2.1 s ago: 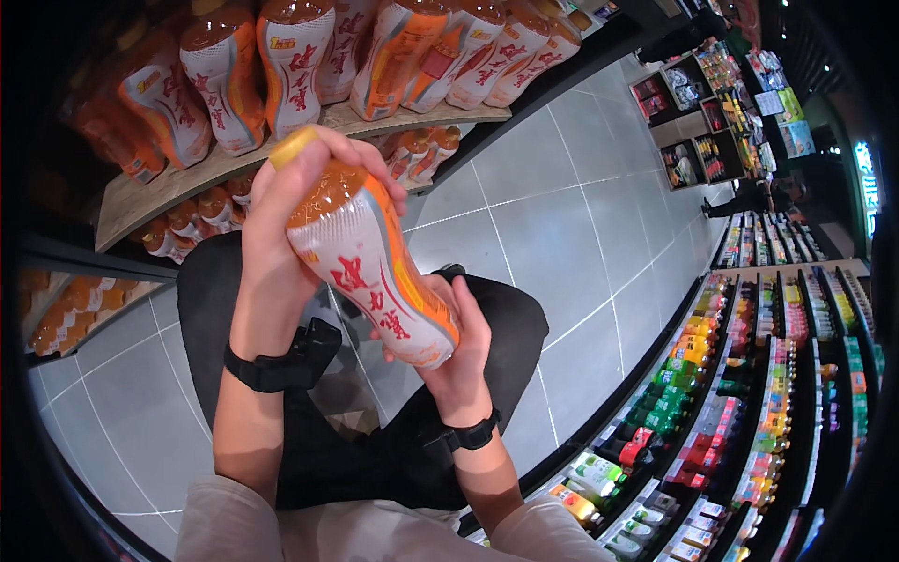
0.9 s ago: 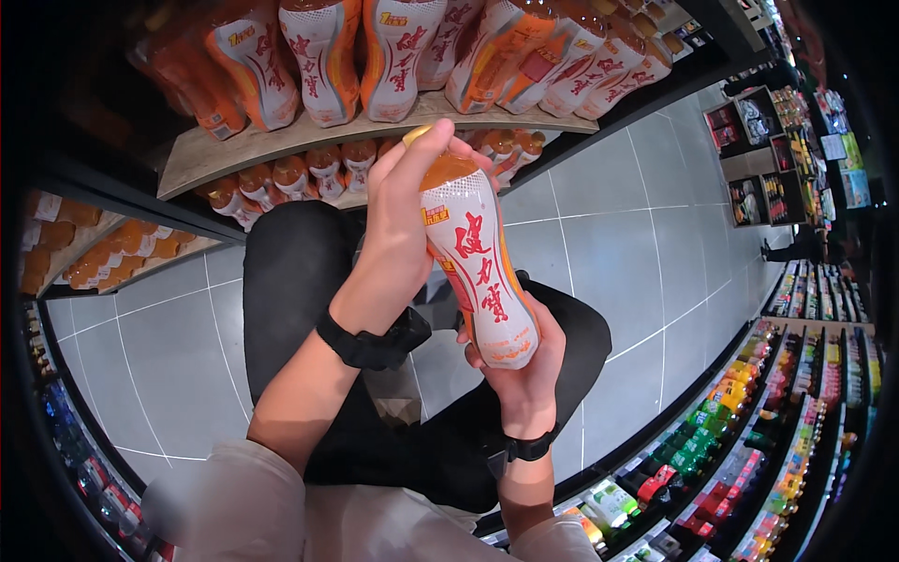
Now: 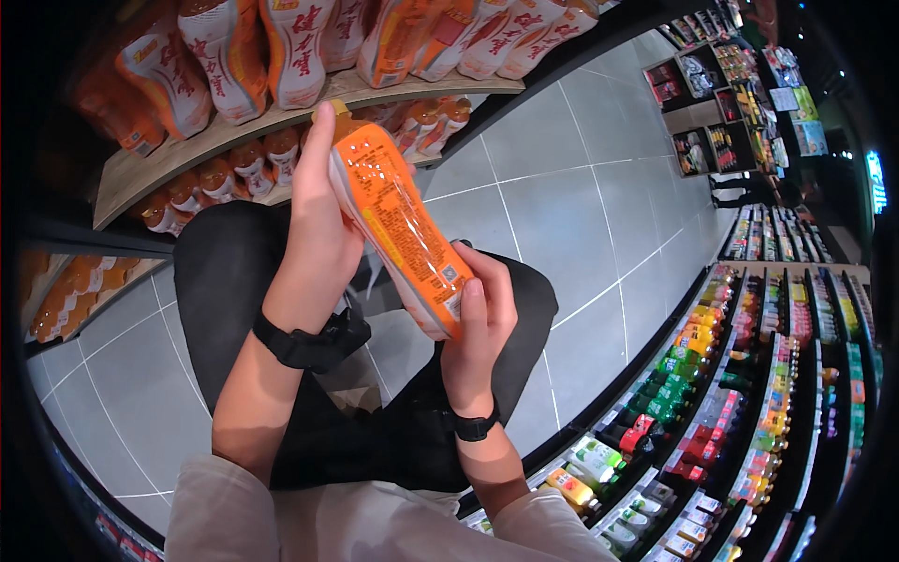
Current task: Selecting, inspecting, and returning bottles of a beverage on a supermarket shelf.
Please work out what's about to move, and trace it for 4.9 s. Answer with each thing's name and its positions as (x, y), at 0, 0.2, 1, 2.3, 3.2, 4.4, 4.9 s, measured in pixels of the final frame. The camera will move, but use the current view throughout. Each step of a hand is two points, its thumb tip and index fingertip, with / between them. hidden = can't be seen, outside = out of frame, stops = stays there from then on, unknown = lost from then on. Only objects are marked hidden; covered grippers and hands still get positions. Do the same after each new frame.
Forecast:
orange drink bottle with yellow cap: (395, 225) (394, 238) (385, 236) (384, 226) (404, 236) (394, 232) (384, 256)
left hand: (325, 104)/(381, 136) (312, 107)/(383, 132) (324, 97)/(411, 126) (329, 127)/(416, 145) (359, 127)/(435, 152) (350, 134)/(421, 145) (313, 148)/(357, 150)
right hand: (480, 278)/(458, 251) (506, 262)/(443, 246) (458, 283)/(383, 259) (422, 295)/(420, 246) (426, 285)/(405, 251) (439, 264)/(388, 253) (436, 284)/(383, 262)

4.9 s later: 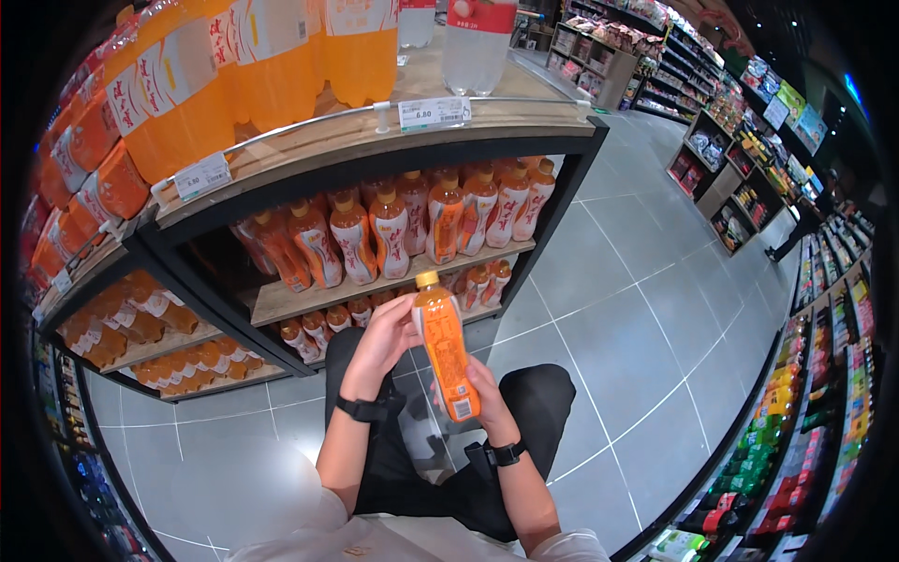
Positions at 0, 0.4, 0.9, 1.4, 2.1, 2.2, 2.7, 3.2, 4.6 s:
orange drink bottle with yellow cap: (445, 348) (418, 376) (427, 370) (454, 359) (471, 347) (469, 347) (470, 344) (457, 338) (441, 323)
left hand: (409, 297)/(429, 298) (366, 334)/(368, 337) (378, 330)/(380, 327) (420, 312)/(416, 311) (443, 303)/(443, 298) (439, 303)/(439, 299) (441, 296)/(441, 293) (452, 273)/(472, 287) (394, 258)/(408, 264)
right hand: (473, 362)/(447, 357) (449, 385)/(420, 382) (456, 390)/(435, 379) (479, 382)/(460, 368) (488, 373)/(472, 362) (487, 372)/(470, 363) (489, 366)/(470, 354) (475, 358)/(459, 348) (522, 360)/(466, 344)

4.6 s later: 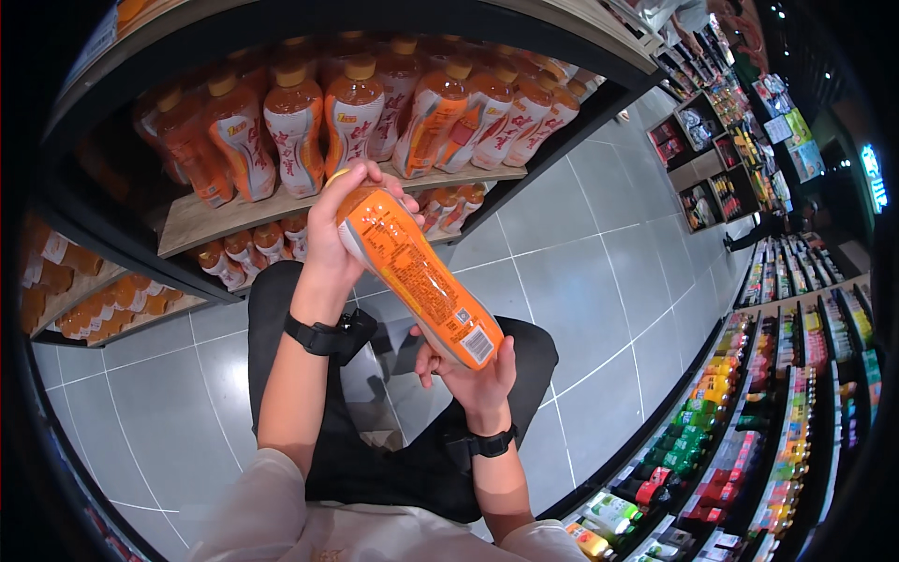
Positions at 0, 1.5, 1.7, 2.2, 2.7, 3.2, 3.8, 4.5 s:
orange drink bottle with yellow cap: (416, 271) (419, 258) (415, 259) (420, 260) (423, 262) (437, 265) (422, 278) (411, 277)
left hand: (354, 164)/(376, 176) (351, 162)/(371, 169) (345, 161)/(366, 168) (349, 162)/(372, 167) (344, 164)/(370, 168) (360, 166)/(385, 170) (348, 166)/(370, 172) (331, 163)/(381, 166)
right hand: (523, 336)/(441, 299) (517, 314)/(448, 293) (515, 315)/(444, 295) (516, 335)/(446, 305) (518, 334)/(447, 299) (538, 322)/(467, 291) (528, 337)/(463, 312) (489, 352)/(447, 298)

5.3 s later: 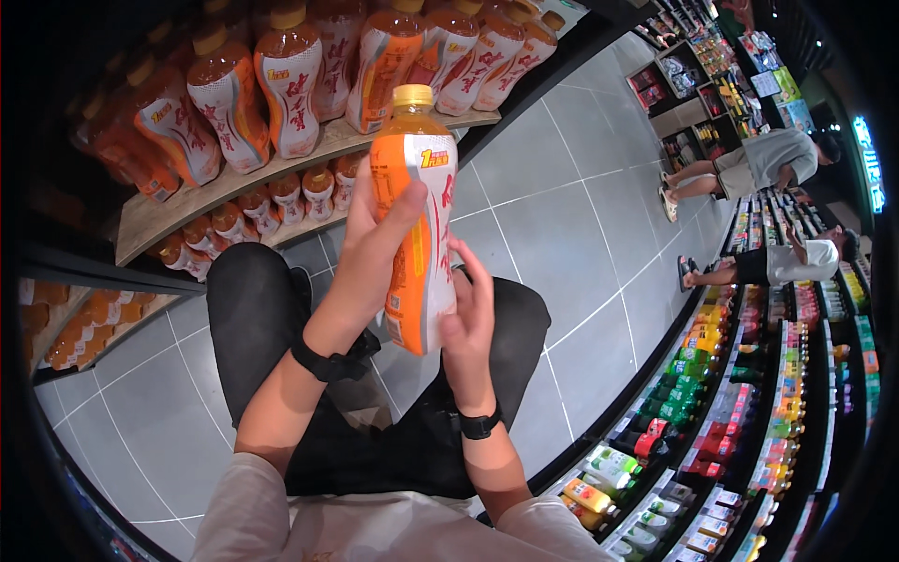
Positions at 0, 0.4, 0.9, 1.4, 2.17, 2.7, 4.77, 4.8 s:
orange drink bottle with yellow cap: (414, 222) (445, 257) (376, 157) (55, 256) (67, 219) (97, 208) (118, 208) (118, 208)
left hand: (412, 175)/(420, 165) (470, 219)/(463, 185) (423, 212)/(334, 98) (114, 190)/(55, 225) (114, 167)/(76, 177) (120, 161)/(89, 163) (205, 261)/(207, 241) (202, 265)/(204, 241)
right hand: (426, 316)/(467, 243) (488, 297)/(452, 253) (445, 296)/(432, 254) (430, 284)/(407, 262) (356, 294)/(334, 287) (373, 304)/(352, 297) (407, 350)/(402, 333) (406, 350)/(401, 332)

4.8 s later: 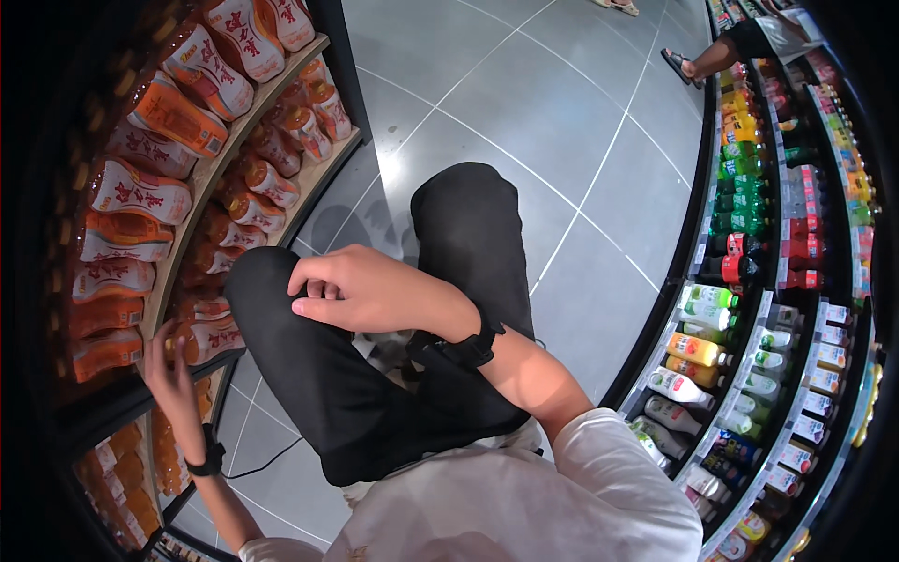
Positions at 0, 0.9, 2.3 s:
orange drink bottle with yellow cap: (209, 339) (266, 236) (263, 220)
left hand: (176, 340)/(167, 324) (144, 129)/(154, 103) (148, 190)/(179, 161)
right hand: (302, 313)/(304, 295) (338, 277)/(287, 263) (325, 261)/(306, 208)

